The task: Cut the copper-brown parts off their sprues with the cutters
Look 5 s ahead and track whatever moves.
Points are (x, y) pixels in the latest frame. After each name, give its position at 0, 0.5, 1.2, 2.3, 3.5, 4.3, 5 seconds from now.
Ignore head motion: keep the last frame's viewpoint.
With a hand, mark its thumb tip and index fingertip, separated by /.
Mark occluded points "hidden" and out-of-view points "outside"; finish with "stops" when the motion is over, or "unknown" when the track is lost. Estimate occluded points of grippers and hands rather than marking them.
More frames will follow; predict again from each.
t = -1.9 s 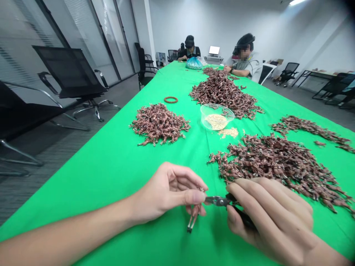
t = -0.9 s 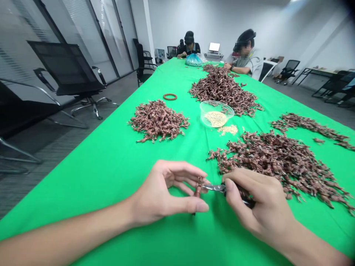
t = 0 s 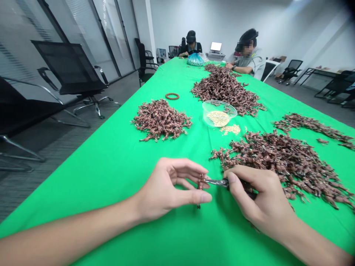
black-handled cutters: (227, 183) (227, 184) (236, 172) hidden hidden (236, 172) (234, 180)
copper-brown plastic part: hidden hidden hidden hidden hidden (206, 170) (207, 182)
left hand: (212, 205)/(209, 177) (213, 205)/(208, 178) (184, 133)/(185, 120) (222, 159)/(218, 152) (199, 155)/(196, 151) (215, 177)/(213, 167) (216, 179)/(212, 180)
right hand: (229, 177)/(227, 188) (228, 177)/(235, 196) (240, 166)/(241, 180) (264, 144)/(256, 159) (273, 136)/(261, 146) (236, 175)/(233, 167) (228, 185)/(235, 170)

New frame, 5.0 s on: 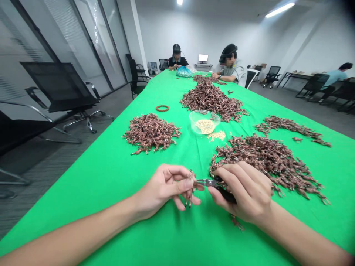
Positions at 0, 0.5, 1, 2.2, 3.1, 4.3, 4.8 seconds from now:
black-handled cutters: (214, 184) (213, 185) (212, 183) (215, 176) (212, 180) (213, 183) (214, 183)
copper-brown plastic part: (190, 188) (189, 189) (191, 186) (188, 168) (188, 175) (190, 178) (190, 178)
left hand: (197, 184)/(195, 186) (196, 182)/(196, 187) (199, 184)/(198, 185) (193, 174)/(198, 161) (197, 183)/(202, 181) (200, 186)/(209, 188) (200, 188)/(210, 187)
right hand: (209, 189)/(214, 175) (209, 190)/(215, 177) (209, 185)/(214, 179) (211, 173)/(212, 177) (208, 183)/(212, 174) (208, 181)/(210, 186) (207, 181)/(210, 193)

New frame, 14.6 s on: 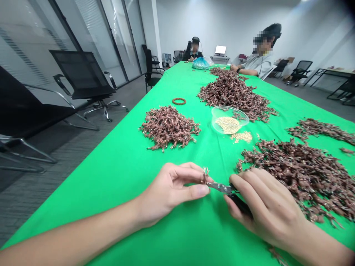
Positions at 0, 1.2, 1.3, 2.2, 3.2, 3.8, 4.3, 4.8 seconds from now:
copper-brown plastic part: (205, 177) (205, 177) (202, 175) (199, 189) (203, 192) (203, 190) (205, 196) (204, 196)
left hand: (212, 192)/(217, 187) (214, 193)/(216, 184) (211, 190)/(207, 181) (217, 216)/(198, 187) (214, 198)/(214, 186) (213, 195)/(210, 184) (214, 203)/(209, 190) (214, 203)/(209, 192)
right hand: (229, 196)/(230, 184) (230, 194)/(224, 193) (232, 194)/(228, 189) (223, 201)/(227, 188) (228, 201)/(229, 194) (232, 199)/(233, 186) (231, 201)/(232, 191) (231, 202)/(234, 193)

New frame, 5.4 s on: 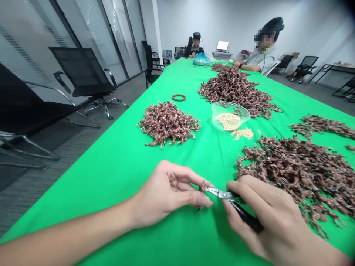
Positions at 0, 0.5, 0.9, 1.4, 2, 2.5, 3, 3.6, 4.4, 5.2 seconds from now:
black-handled cutters: (231, 197) (234, 191) (232, 195) (232, 196) (233, 199) (231, 194) (232, 194) (230, 195) (236, 186) (226, 191)
copper-brown plastic part: (201, 194) (202, 191) (202, 193) (202, 193) (202, 196) (202, 191) (201, 192) (201, 193) (203, 186) (189, 179)
left hand: (212, 205)/(210, 190) (212, 201)/(211, 185) (212, 203)/(208, 188) (212, 203)/(207, 190) (212, 208)/(210, 194) (212, 199)/(208, 186) (213, 204)/(209, 188) (212, 202)/(209, 188) (215, 198)/(206, 181) (206, 194)/(198, 179)
right hand: (229, 201)/(226, 194) (233, 197)/(229, 190) (227, 201)/(231, 188) (230, 202)/(232, 191) (230, 204)/(224, 198) (229, 200)/(226, 196) (229, 199)/(224, 194) (230, 202)/(228, 193) (235, 192)/(229, 183) (223, 196)/(222, 185)

